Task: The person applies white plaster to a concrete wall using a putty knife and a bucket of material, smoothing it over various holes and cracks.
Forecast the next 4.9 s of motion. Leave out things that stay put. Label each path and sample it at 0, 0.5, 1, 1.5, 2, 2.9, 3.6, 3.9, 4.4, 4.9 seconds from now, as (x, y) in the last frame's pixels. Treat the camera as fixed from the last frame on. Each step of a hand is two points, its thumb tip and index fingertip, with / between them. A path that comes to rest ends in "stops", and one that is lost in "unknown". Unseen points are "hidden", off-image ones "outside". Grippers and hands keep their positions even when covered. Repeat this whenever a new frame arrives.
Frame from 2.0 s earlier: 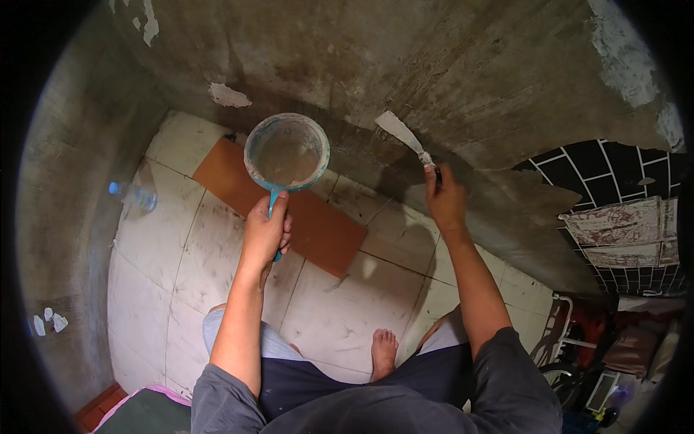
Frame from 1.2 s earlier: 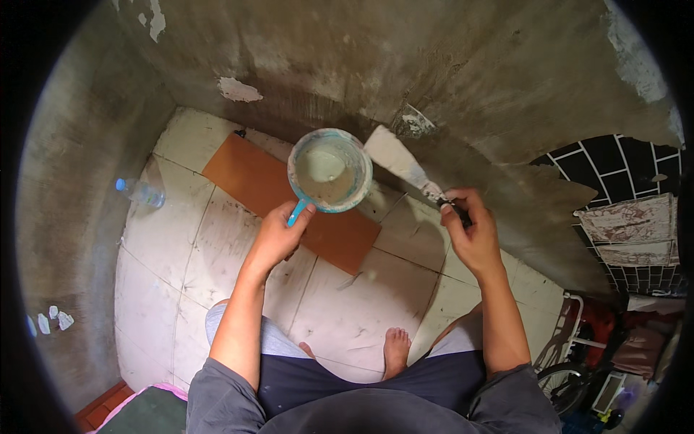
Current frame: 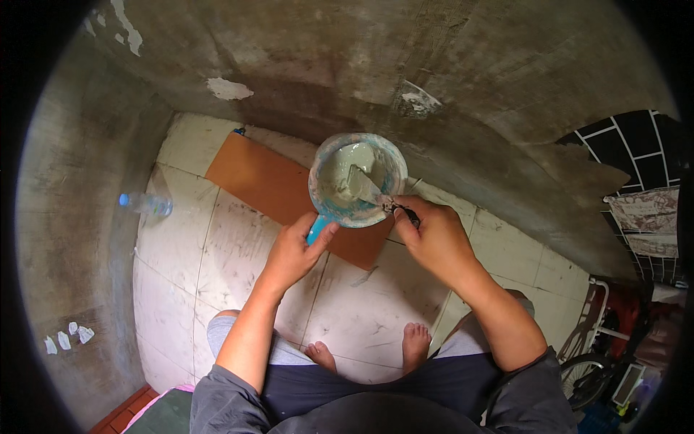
blue plastic dipper of plaster: (358, 181) (359, 184) (352, 184) (324, 167) (315, 162) (315, 161) (316, 157) (317, 162) (313, 155) (315, 154)
putty knife with black handle: (378, 197) (361, 204) (363, 199) (394, 177) (445, 148) (448, 122) (459, 140) (454, 121) (442, 122) (472, 131)
left hand: (336, 226)/(322, 232) (336, 228)/(324, 232) (331, 227)/(320, 232) (309, 209)/(303, 221) (301, 203)/(292, 221) (301, 202)/(297, 217) (302, 197)/(297, 214) (302, 201)/(296, 219) (299, 195)/(295, 215) (300, 194)/(296, 213)
right hand: (400, 216)/(399, 204) (383, 224)/(382, 209) (387, 216)/(386, 204) (429, 206)/(426, 201) (476, 182)/(470, 184) (477, 144)/(471, 144) (493, 159)/(488, 160) (484, 142)/(480, 144) (473, 143)/(468, 143) (503, 154)/(500, 154)

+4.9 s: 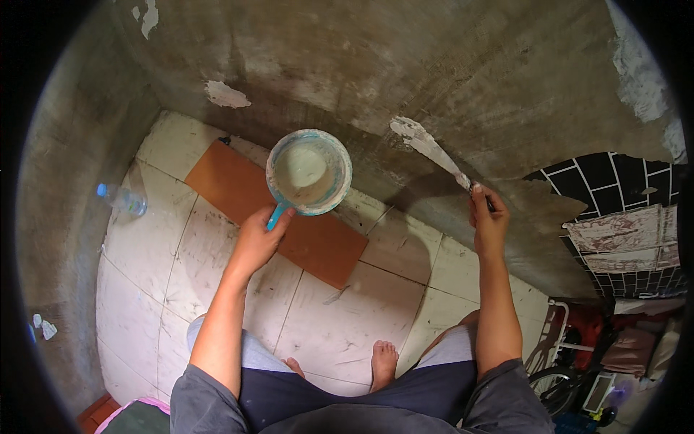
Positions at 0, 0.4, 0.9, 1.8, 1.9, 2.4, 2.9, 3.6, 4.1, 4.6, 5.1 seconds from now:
blue plastic dipper of plaster: (309, 174) (309, 167) (311, 158) (316, 158) (307, 160) (311, 173) (284, 243) (304, 229) stops
putty knife with black handle: (450, 166) (429, 160) (456, 136) (449, 115) (456, 97) (456, 121) (471, 104) (486, 95) (445, 124) (427, 131) (440, 144)
left hand: (292, 210)/(284, 228) (293, 204)/(282, 220) (296, 195)/(287, 216) (301, 193)/(292, 213) (292, 195)/(283, 216) (290, 213)/(282, 225) (262, 294)/(252, 309) (295, 272)/(289, 292) (296, 257)/(293, 274) stops
right hand: (475, 187)/(472, 187) (451, 174)/(453, 171) (484, 141)/(486, 137) (476, 107)/(483, 106) (487, 93)/(493, 92) (480, 117)/(488, 119) (501, 102)/(508, 108) (517, 95)/(521, 99) (464, 120)/(472, 121) (447, 131)/(454, 129) (465, 144)/(470, 146)

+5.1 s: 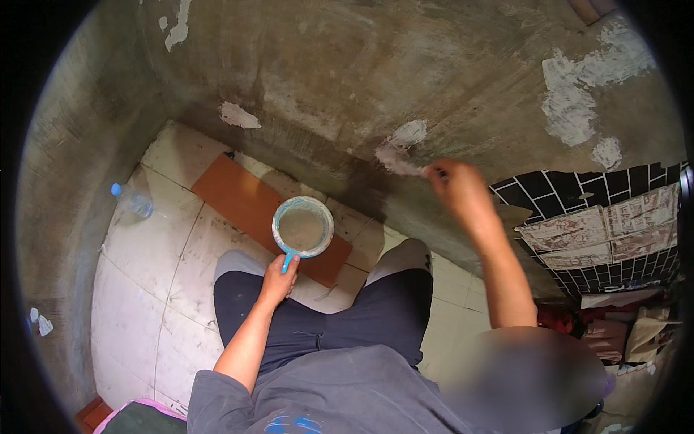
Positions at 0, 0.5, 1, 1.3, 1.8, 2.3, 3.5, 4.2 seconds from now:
putty knife with black handle: (412, 169) (457, 137) (438, 154) (461, 175) (446, 158) (471, 163) (475, 146) (463, 136)
right hand: (429, 170)/(434, 170) (479, 136)/(483, 134) (462, 156)/(465, 162) (487, 180)/(487, 181) (466, 188)/(469, 173) (487, 191)/(489, 178) (505, 169)/(500, 153) (502, 153)/(490, 140)

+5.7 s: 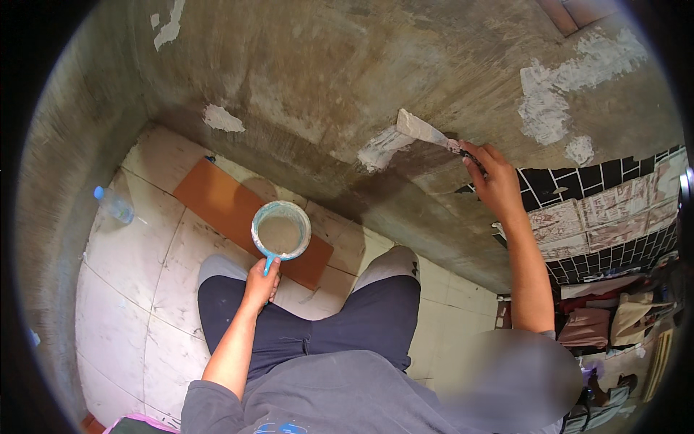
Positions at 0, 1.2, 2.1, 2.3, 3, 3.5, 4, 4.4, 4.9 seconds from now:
putty knife with black handle: (438, 139) (415, 164) (367, 190) (385, 151) (366, 161) (374, 169) (378, 179) (390, 166) (386, 154)
right hand: (470, 162)/(466, 145) (404, 193)/(406, 193) (355, 210)/(348, 219) (369, 180)/(359, 188) (350, 185)/(344, 192) (370, 192)/(364, 201) (386, 197)/(386, 204) (393, 188)/(391, 196) (385, 180)/(383, 189)

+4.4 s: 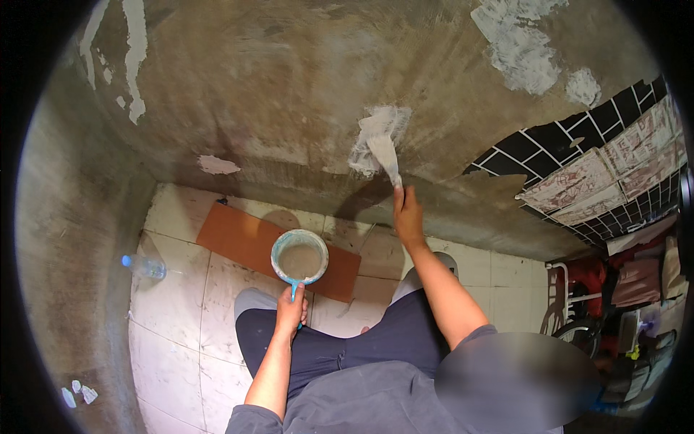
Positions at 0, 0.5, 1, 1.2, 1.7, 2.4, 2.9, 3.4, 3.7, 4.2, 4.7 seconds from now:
putty knife with black handle: (389, 165) (381, 154) (388, 175) (390, 189) (424, 172) (402, 153) (415, 153) (440, 152) (405, 153) (386, 176) (388, 176)
right hand: (398, 187)/(400, 195) (387, 182)/(389, 190) (396, 196)/(399, 202) (401, 207)/(406, 211) (437, 188)/(446, 188) (427, 169)/(438, 166) (438, 166)/(451, 163) (456, 168)/(466, 164) (430, 168)/(443, 168) (406, 187)/(419, 187) (408, 189)/(418, 187)

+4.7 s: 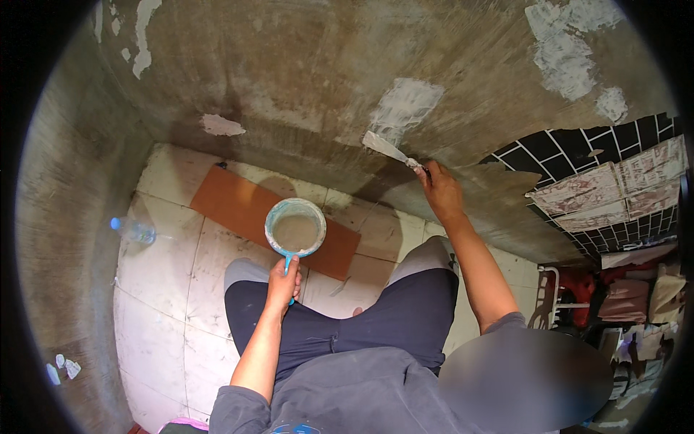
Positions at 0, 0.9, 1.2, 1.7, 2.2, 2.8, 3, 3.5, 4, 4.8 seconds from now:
blue plastic dipper of plaster: (295, 228) (319, 235) (320, 237) (320, 236) (324, 239) (317, 234) stops
putty knife with black handle: (399, 155) (336, 232) (329, 243) (332, 242) (335, 246) (328, 251) (337, 241) (325, 256) (322, 251) (325, 245)
left hand: (295, 256)/(296, 271) (312, 268)/(304, 274) (312, 270)/(303, 276) (313, 269)/(304, 276) (316, 270)/(305, 276) (312, 268)/(304, 273) (312, 268)/(304, 274) (310, 270)/(301, 277) (305, 265)/(301, 272) (308, 264)/(300, 274)
right hand: (418, 171)/(429, 170) (349, 244)/(356, 244) (342, 252)/(349, 252) (345, 252)/(350, 247) (349, 256)/(348, 248) (343, 254)/(345, 256) (347, 250)/(351, 250) (340, 259)/(337, 262) (334, 252)/(333, 258) (347, 255)/(342, 257)

